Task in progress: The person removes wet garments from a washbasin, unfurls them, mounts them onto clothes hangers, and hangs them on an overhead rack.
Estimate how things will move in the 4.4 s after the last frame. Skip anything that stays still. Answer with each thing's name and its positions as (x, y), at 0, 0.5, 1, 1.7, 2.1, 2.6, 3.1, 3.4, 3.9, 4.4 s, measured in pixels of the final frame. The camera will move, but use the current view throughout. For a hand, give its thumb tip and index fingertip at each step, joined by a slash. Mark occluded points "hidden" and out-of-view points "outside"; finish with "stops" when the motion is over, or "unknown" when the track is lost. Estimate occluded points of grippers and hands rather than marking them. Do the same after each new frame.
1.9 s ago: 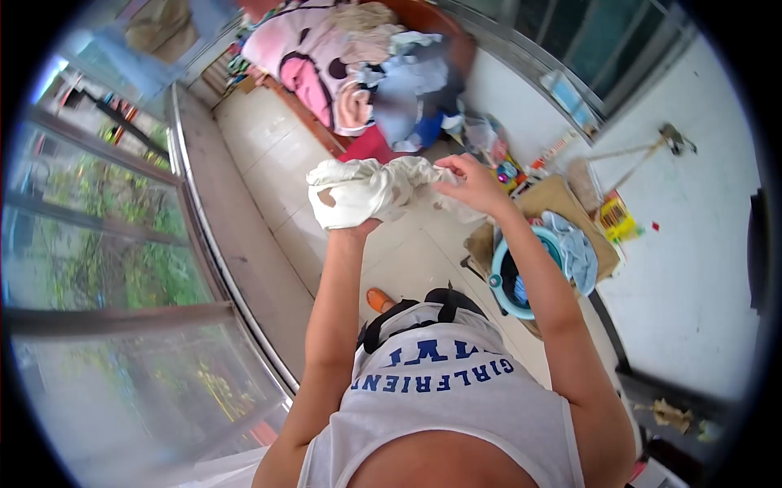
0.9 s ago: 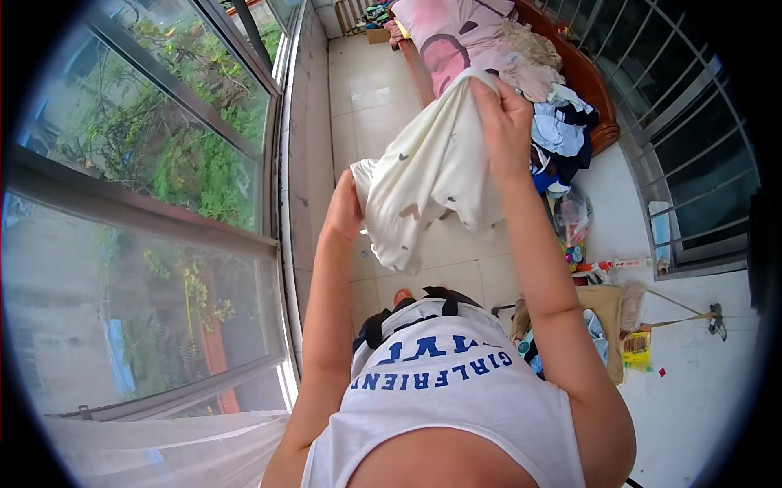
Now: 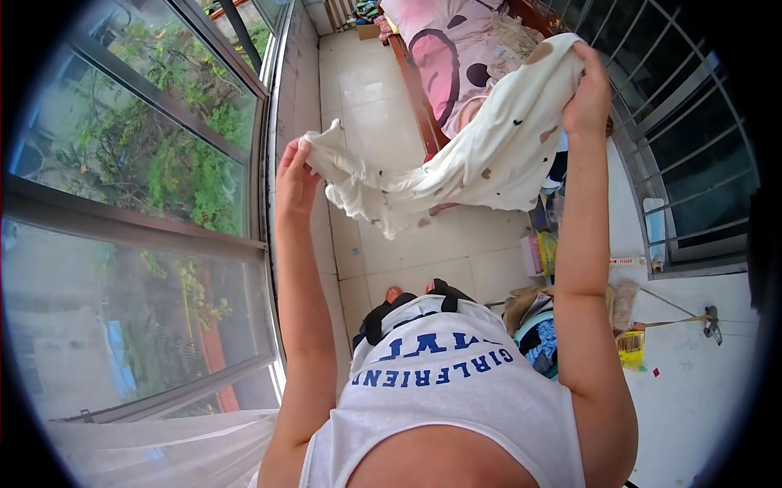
cream heart-print nightdress: (470, 159) (417, 157) (402, 120) (396, 160) (400, 162) (415, 167) (407, 177) (394, 153) (415, 148) (407, 207)
left hand: (306, 143)/(311, 142) (300, 71)/(310, 61) (289, 63)/(295, 53) (286, 73)/(314, 78) (342, 129)/(351, 123) (368, 140)/(387, 143) (361, 92)/(392, 94) (367, 105)/(378, 112) (375, 136)/(391, 149) (416, 139)/(427, 144)
right hand: (578, 44)/(562, 37) (507, 83)/(471, 74) (459, 37)/(437, 37) (406, 138)/(415, 110) (449, 88)/(422, 99) (461, 93)/(430, 98) (429, 135)/(422, 103) (435, 114)/(438, 113) (481, 69)/(482, 69) (387, 190)/(381, 171)

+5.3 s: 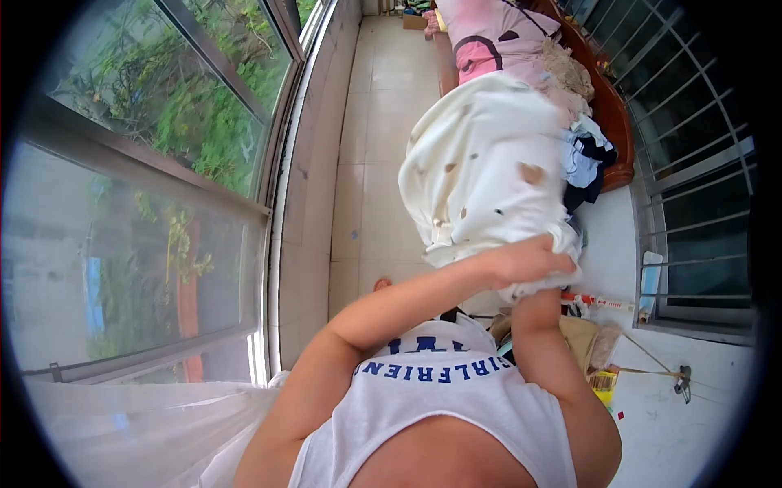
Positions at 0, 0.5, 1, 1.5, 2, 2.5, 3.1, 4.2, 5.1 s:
cream heart-print nightdress: (489, 171) (461, 159) (439, 153) (514, 158) (511, 151) (477, 145) (468, 195) (447, 153) (488, 156)
left hand: (575, 268)/(565, 271) (569, 253)/(545, 260) (392, 113)/(398, 118) (372, 146)/(386, 155) (409, 154)/(409, 151) (441, 57)/(457, 64) (455, 136)/(448, 129) (415, 91)/(436, 100) (394, 106)/(425, 117)
right hand: (510, 235)/(496, 216) (486, 221)/(481, 212) (496, 146)/(474, 143) (652, 105)/(647, 88) (617, 88)/(620, 76) (535, 174)/(551, 161) (461, 139)/(467, 132) (518, 220)/(518, 208) (565, 139)/(581, 124)

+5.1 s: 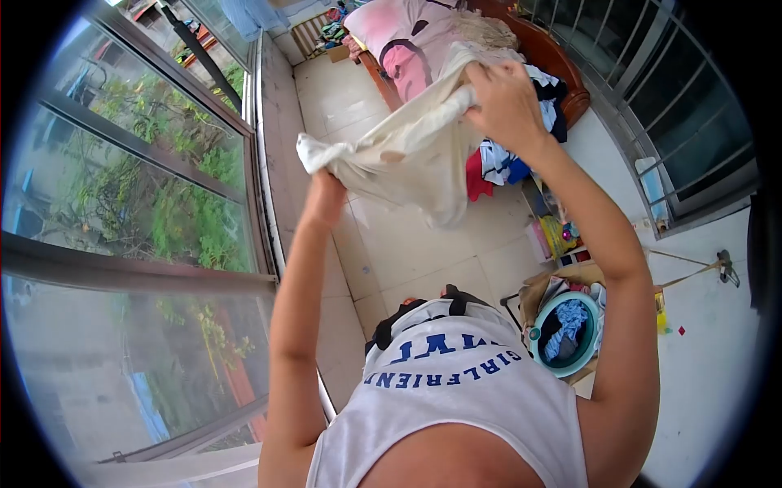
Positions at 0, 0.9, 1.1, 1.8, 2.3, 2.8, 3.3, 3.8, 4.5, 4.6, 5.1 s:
cream heart-print nightdress: (409, 152) (384, 142) (374, 149) (356, 137) (389, 147) (366, 140) (351, 148) (296, 96) (231, 18) (231, 12) (250, 1)
left hand: (313, 150)/(350, 144) (219, 87)/(249, 63) (218, 84)/(254, 57) (262, 61)/(288, 35) (381, 126)/(368, 72) (274, 115)/(261, 132) (263, 140)/(254, 134) (190, 42)/(211, 40) outside unknown
right hand: (470, 99)/(474, 78) (484, 53)/(480, 58) (468, 20)/(472, 32) (385, 47)/(387, 42) (354, 22)/(346, 15) outside (372, 23)/(367, 15) outside unknown

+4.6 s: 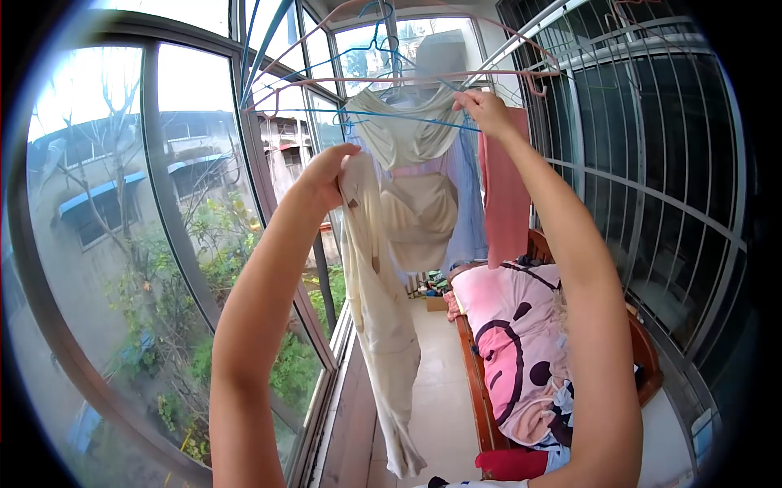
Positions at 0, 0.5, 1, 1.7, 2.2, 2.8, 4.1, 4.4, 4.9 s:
cream heart-print nightdress: (379, 305) (400, 293) (395, 332) (369, 428) outside outside outside stops
blue wire hanger: (403, 98) (410, 97) (458, 228) (446, 412) (488, 431) (500, 426) outside outside outside
left hand: (361, 147)/(368, 157) (376, 162)/(381, 169) (378, 234)/(380, 222) (375, 355)/(373, 333) (400, 411)/(397, 405) (403, 443)/(396, 439) (360, 464)/(355, 457) outside/(356, 482) outside
right hand: (458, 95)/(464, 106) (444, 97)/(435, 119) (535, 246)/(531, 258) (585, 363)/(584, 356) (465, 485)/(471, 465) (546, 460)/(549, 436) (570, 447)/(577, 421) (564, 437)/(583, 374) (569, 427)/(584, 382)

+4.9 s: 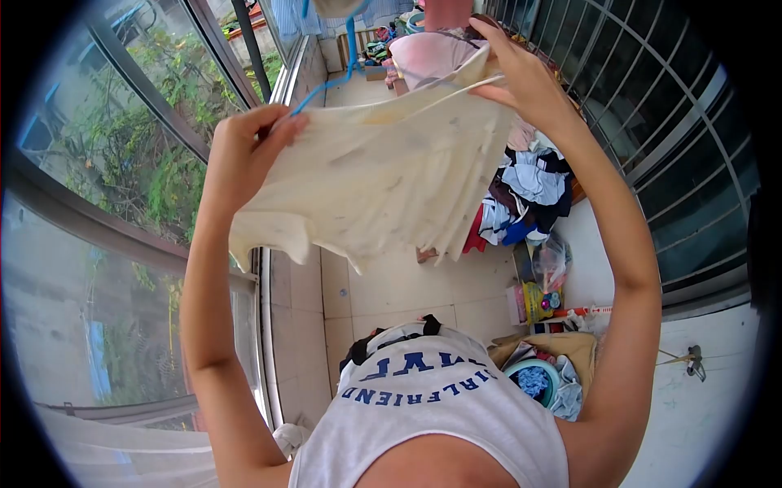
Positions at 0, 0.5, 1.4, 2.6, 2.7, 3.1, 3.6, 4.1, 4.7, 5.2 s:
cream heart-print nightdress: (379, 177) (369, 170) (375, 159) (375, 167) (373, 170) (386, 167) (398, 166) (393, 158) (368, 153) (360, 157)
blue wire hanger: (385, 85) (367, 61) (377, 50) (355, 53) (362, 58) (396, 36) (412, 50) (390, 68) (340, 52) (343, 46)
left hand: (301, 119)/(290, 126) (282, 75)/(290, 82) (273, 87)/(268, 94) (248, 74)/(253, 87) (253, 75)/(258, 84) (232, 111)/(242, 108) (268, 86)/(269, 65) (295, 77)/(286, 76) (259, 68)/(260, 62) (252, 66)/(254, 62)
right hand: (473, 86)/(473, 25) (456, 69)/(450, 56) (499, 60)/(499, 56) (481, 53)/(471, 41) (470, 59)/(469, 52) (521, 43)/(519, 41) (520, 52)/(519, 48) (478, 64)/(487, 60) (469, 56)/(470, 58) (473, 55)/(476, 46)

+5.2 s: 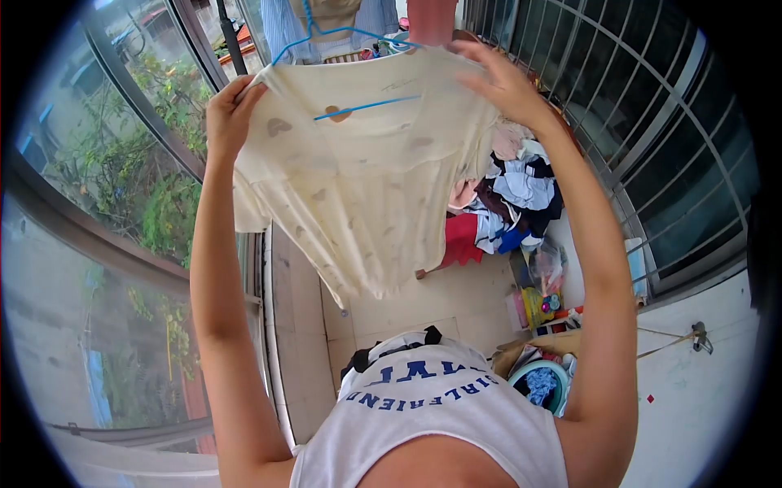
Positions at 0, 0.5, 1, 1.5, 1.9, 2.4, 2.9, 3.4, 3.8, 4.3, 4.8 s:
cream heart-print nightdress: (367, 171) (355, 176) (341, 179) (327, 89) (334, 25) (319, 2) outside (285, 2) outside outside (358, 8)
blue wire hanger: (348, 67) (337, 84) (320, 74) outside outside outside hidden outside outside outside hidden
left hand: (260, 86)/(261, 82) (264, 100)/(263, 95) (251, 83)/(243, 85) (255, 64)/(244, 67) (260, 8)/(262, 13) outside outside outside outside outside (283, 22)/(285, 23)
right hand: (464, 72)/(466, 63) (426, 88)/(433, 83) (399, 68)/(408, 61) outside outside outside outside outside outside outside (503, 11)/outside

